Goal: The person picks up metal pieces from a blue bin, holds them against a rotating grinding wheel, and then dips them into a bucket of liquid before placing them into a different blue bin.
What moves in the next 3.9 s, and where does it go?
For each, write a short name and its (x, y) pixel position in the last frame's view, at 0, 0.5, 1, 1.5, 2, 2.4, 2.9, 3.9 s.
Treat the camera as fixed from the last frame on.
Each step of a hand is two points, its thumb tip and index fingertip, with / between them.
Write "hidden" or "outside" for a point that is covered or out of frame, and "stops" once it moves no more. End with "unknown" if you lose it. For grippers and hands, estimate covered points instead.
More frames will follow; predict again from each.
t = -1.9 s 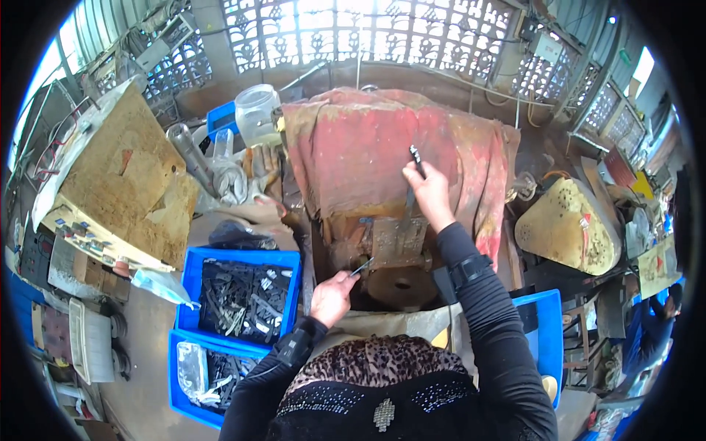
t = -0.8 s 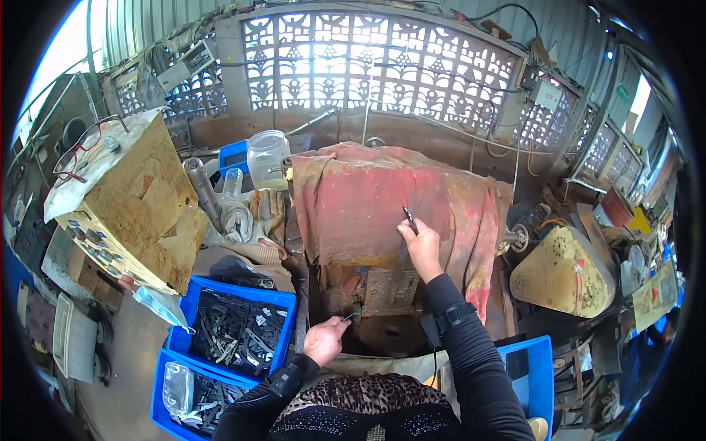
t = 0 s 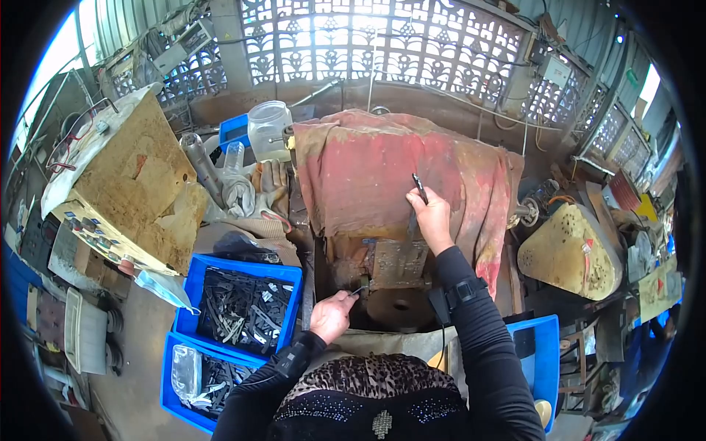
hinged metal clamp plate with lever handle: (403, 254) (402, 254) (402, 255) (403, 253) (409, 297) (409, 312) (410, 316) (405, 312)
stack of dark flat metal pieces: (420, 189) (421, 187) (414, 186) (415, 182) (433, 325) (414, 373) (442, 314) (417, 368)
flat metal blade blank: (359, 291) (358, 290) (355, 288) (353, 285) (369, 255) (388, 269) (414, 288) (395, 284)
flat metal blade blank: hidden hidden (370, 241) (370, 241) (384, 263) (397, 281) (412, 304) hidden
left hand: (344, 311)/(355, 297) (344, 309)/(356, 296) (342, 305)/(354, 295) (341, 303)/(353, 293) (351, 280)/(367, 264) (361, 291)/(359, 293) (397, 302)/(392, 304) (364, 287)/(386, 281)
right hand: (409, 195)/(413, 195) (411, 194)/(414, 193) (408, 194)/(417, 189) (407, 190)/(414, 187) (420, 324)/(425, 316) (412, 374)/(413, 365) (442, 302)/(438, 302) (406, 375)/(408, 362)

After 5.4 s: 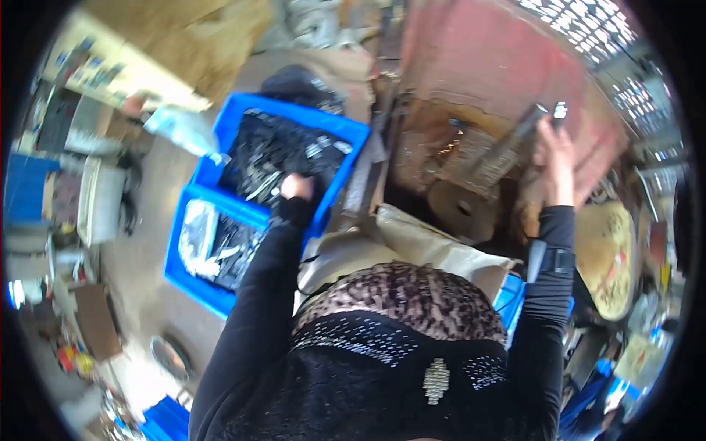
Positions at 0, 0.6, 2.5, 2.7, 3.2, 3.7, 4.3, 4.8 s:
stack of dark flat metal pieces: (558, 116) (532, 208) (542, 290) (535, 285) (530, 283) hidden hidden hidden
flat metal blade blank: hidden (330, 117) (467, 165) (454, 155) (443, 157) (450, 171) (439, 165) (442, 171)
left hand: (311, 178)/(302, 182) (331, 146)/(335, 136) (461, 194)/(458, 183) (448, 181)/(450, 171) (419, 180)/(437, 172) (432, 190)/(447, 185) (411, 193)/(437, 174) (414, 202)/(433, 183)
right hand: (540, 127)/(539, 118) (523, 218)/(522, 198) (539, 290)/(535, 288) (533, 286)/(528, 284) (531, 283)/(521, 282) (582, 245)/(578, 239) (535, 111)/(543, 109) (531, 110)/(541, 104)

